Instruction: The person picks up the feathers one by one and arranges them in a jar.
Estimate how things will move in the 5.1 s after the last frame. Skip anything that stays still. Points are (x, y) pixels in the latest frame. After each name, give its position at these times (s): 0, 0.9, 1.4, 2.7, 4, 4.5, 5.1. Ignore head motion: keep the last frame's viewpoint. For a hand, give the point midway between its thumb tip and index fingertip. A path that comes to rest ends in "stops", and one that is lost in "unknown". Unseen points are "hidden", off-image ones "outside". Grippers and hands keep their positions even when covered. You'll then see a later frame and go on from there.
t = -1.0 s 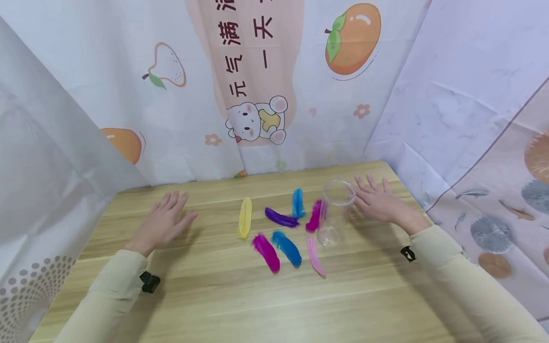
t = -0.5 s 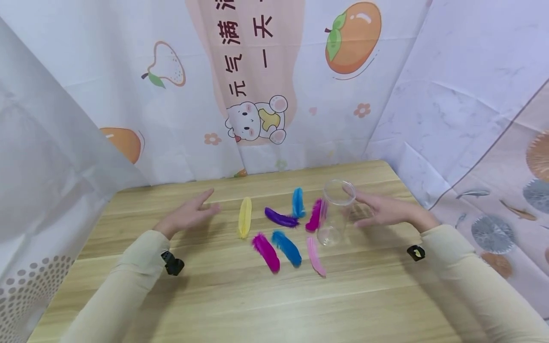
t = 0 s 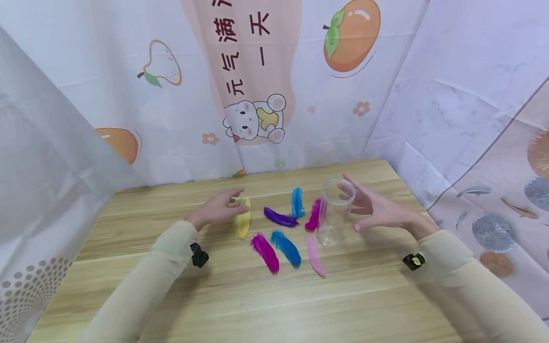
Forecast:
magenta feather: (314, 215) (314, 215) (315, 213) (320, 215) (308, 206) (306, 205) (303, 202)
blue feather: (297, 203) (297, 203) (297, 203) (304, 198) hidden (299, 229) (299, 229)
left hand: (243, 199) (308, 211) (318, 214) (318, 224) (307, 215) (305, 212) (303, 210)
right hand: (350, 202) (336, 210) (333, 209) (333, 210) (330, 217) stops

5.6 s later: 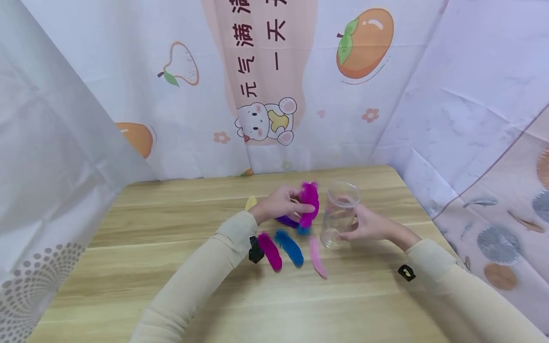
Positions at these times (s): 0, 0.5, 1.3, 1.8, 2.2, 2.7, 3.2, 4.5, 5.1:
magenta feather: (310, 204) (312, 203) (318, 182) (320, 171) (328, 166) (342, 168) (346, 169) (344, 177) (339, 198)
left hand: (313, 208) (314, 210) (319, 189) (325, 177) (334, 174) (345, 176) (347, 178) (347, 186) (346, 188)

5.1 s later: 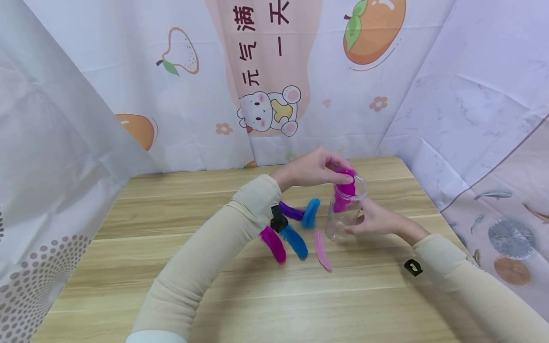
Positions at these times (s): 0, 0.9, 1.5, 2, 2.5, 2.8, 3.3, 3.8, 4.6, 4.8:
magenta feather: (345, 191) (344, 220) stops
left hand: (353, 180) (355, 176) (347, 171) (336, 170) (327, 184) (319, 193) (311, 207) (312, 212) (311, 210) (311, 206)

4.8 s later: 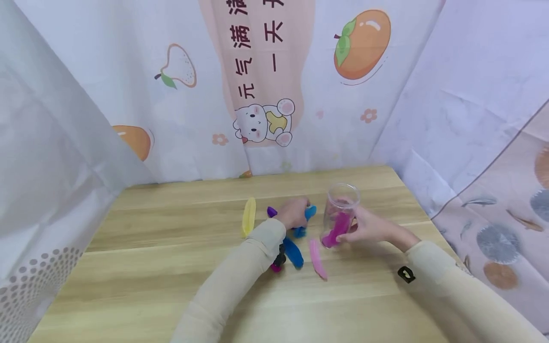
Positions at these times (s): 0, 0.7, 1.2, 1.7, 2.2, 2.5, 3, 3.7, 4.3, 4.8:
left hand: (306, 215) (305, 221) (305, 221) (305, 222) (307, 221) (311, 221) (315, 218) (314, 216) (316, 211) (316, 209)

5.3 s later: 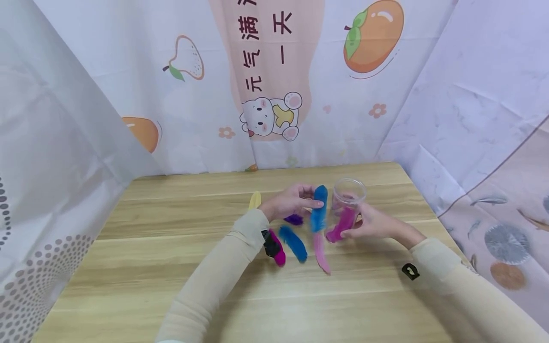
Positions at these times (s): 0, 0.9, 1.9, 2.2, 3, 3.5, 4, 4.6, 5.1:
blue feather: (319, 209) (325, 205) (325, 201) (328, 199) (339, 188) (346, 179) (351, 169) (350, 176) (350, 177)
left hand: (322, 203) (327, 199) (327, 194) (330, 191) (343, 177) (348, 166) (353, 159) (356, 166) (356, 167)

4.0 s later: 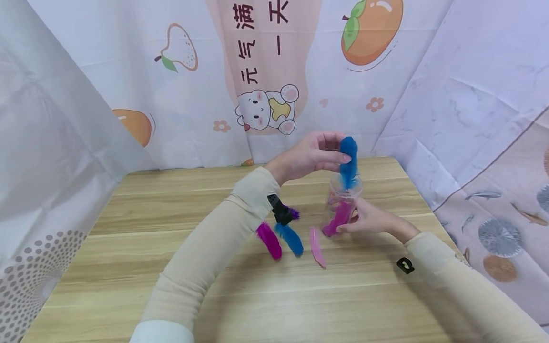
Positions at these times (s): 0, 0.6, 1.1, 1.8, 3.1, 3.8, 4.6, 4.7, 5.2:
blue feather: (348, 162) (348, 169) (347, 171) (346, 174) (342, 174) (330, 216) stops
left hand: (350, 153) (353, 159) (353, 161) (351, 165) (348, 166) (349, 164) (345, 165) (344, 166) (331, 174)

